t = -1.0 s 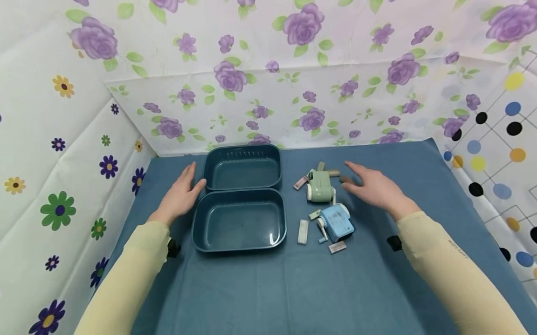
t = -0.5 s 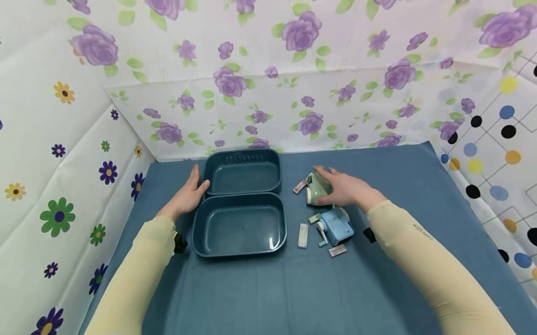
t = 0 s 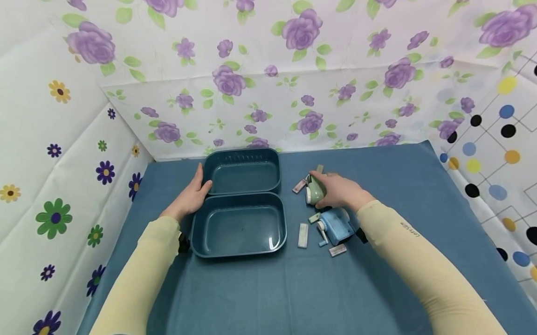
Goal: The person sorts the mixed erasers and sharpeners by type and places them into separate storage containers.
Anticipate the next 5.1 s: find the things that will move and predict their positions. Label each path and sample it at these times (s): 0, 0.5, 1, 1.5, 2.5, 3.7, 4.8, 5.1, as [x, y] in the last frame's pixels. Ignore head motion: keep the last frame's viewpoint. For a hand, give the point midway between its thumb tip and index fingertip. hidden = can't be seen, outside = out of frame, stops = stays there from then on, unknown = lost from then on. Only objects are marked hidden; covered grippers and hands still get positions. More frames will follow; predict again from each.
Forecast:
green crank pencil sharpener: [316, 191] [316, 191] [316, 192] [316, 191] [315, 191] [315, 191] [306, 174] [291, 164]
right hand: [308, 188] [308, 188] [309, 189] [310, 188] [309, 189] [310, 188] [300, 173] [284, 163]

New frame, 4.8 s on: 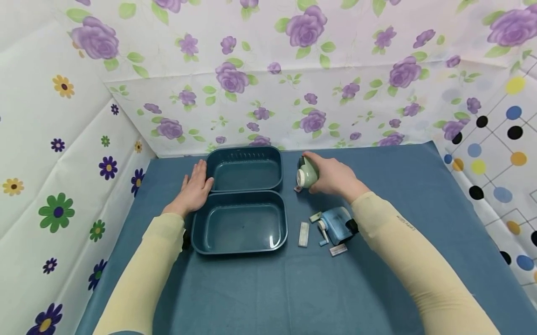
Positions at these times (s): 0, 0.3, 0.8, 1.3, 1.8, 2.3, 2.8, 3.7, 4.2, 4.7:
green crank pencil sharpener: [308, 173] [293, 162] [259, 159] [240, 165] [231, 173] [231, 174] [227, 174] [221, 174] stops
right hand: [302, 172] [286, 162] [252, 157] [235, 164] [228, 170] [228, 170] [225, 170] stops

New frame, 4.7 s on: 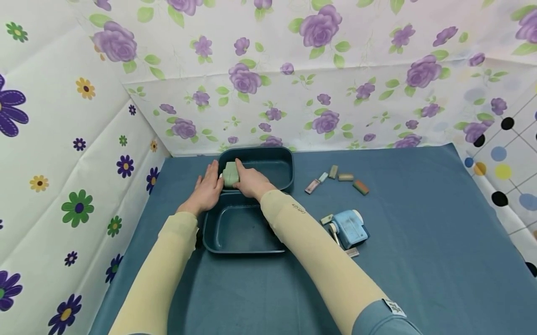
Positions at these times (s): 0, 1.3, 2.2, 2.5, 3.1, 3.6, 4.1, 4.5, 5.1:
right hand: [233, 171] [264, 169] [322, 198] [332, 215] [338, 225] stops

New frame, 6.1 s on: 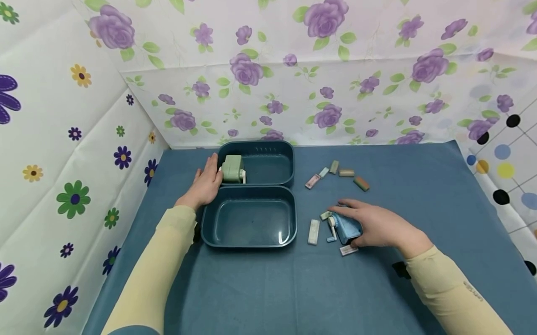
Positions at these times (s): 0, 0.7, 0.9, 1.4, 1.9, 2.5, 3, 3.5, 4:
blue crank pencil sharpener: [347, 226] [348, 226] [348, 225] [350, 219] [349, 213] [331, 199] [313, 185] [291, 168] [276, 168]
right hand: [334, 225] [333, 228] [334, 226] [336, 222] [335, 216] [319, 202] [300, 187] [280, 166] [265, 167]

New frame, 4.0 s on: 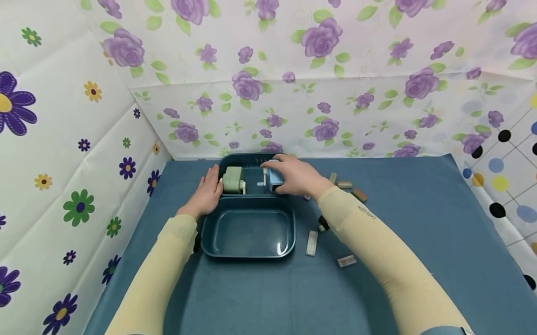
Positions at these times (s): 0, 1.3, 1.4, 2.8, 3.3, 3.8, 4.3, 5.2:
blue crank pencil sharpener: [275, 178] [268, 177] stops
right hand: [265, 177] [258, 176] [256, 177] [254, 181] [254, 181] [254, 180] [255, 178] [265, 173]

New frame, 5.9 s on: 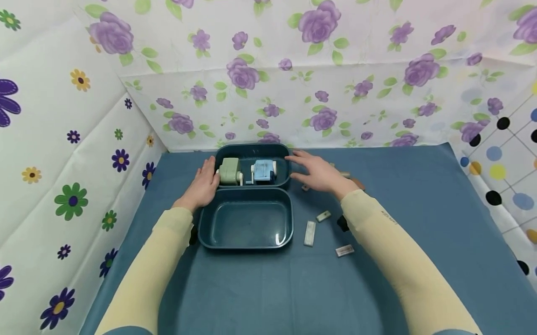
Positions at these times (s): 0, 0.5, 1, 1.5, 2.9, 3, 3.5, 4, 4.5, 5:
right hand: [285, 167] [308, 179] [321, 188] [335, 206] [339, 252] [339, 251] [339, 252] [339, 252] [339, 252] [339, 247]

